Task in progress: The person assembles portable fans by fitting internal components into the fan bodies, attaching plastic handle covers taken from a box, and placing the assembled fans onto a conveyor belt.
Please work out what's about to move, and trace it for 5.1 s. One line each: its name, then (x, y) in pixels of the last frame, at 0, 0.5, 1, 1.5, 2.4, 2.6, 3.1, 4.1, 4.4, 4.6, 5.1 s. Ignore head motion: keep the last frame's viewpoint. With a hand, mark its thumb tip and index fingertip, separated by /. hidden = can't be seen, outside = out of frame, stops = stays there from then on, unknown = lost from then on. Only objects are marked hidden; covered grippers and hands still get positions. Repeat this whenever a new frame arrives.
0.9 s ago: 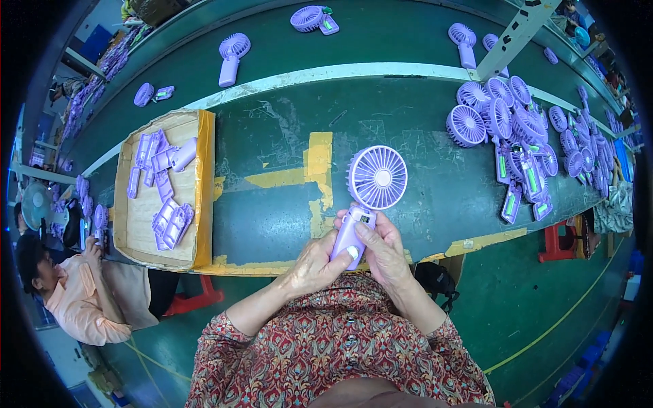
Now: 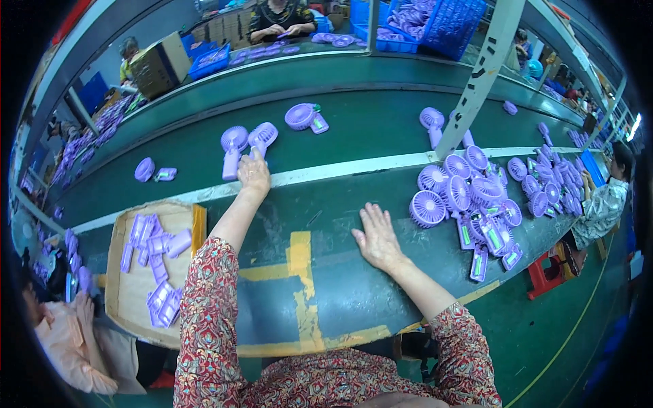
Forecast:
purple handheld fan with closed handle: (260, 143) (320, 129) stops
purple handheld fan with exposed battery: (305, 117) (318, 115) (333, 119) (364, 179) (319, 318) (305, 319) (366, 366) (331, 306) (342, 290) stops
left hand: (264, 164)/(253, 151) (307, 117)/(289, 126) (314, 127)/(306, 127) (304, 165)/(310, 160) (280, 285)/(286, 269) (261, 272)/(269, 259) (305, 332)/(305, 280) (322, 286)/(312, 259) (337, 312)/(336, 303) (334, 312)/(333, 305) (327, 304)/(324, 303)
right hand: (356, 233)/(366, 211) (354, 236)/(363, 215) (353, 234)/(362, 213) (366, 223)/(388, 199) (330, 308)/(339, 300) (327, 326)/(324, 325) (339, 307)/(333, 317) (339, 311)/(333, 314) (346, 295)/(338, 302) (345, 293)/(338, 302) (351, 296)/(338, 299)

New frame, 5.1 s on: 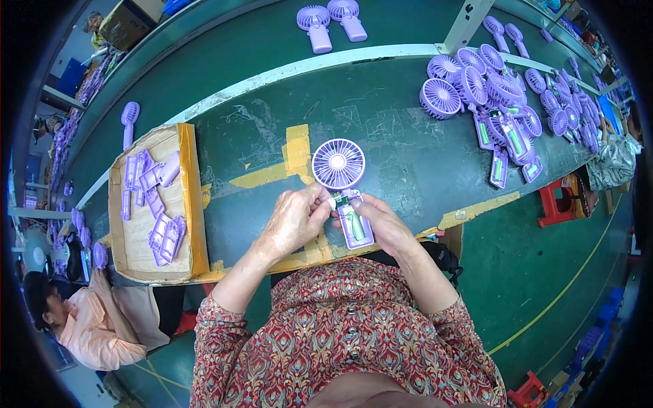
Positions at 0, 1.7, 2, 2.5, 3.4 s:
left hand: (327, 206)/(324, 206) (334, 223)/(347, 206) (335, 220)/(348, 204) (332, 216)/(345, 201) (337, 226)/(350, 205)
right hand: (354, 196)/(340, 201) (348, 218)/(338, 203) (350, 218)/(338, 204) (350, 217)/(337, 204) (365, 200)/(348, 200)

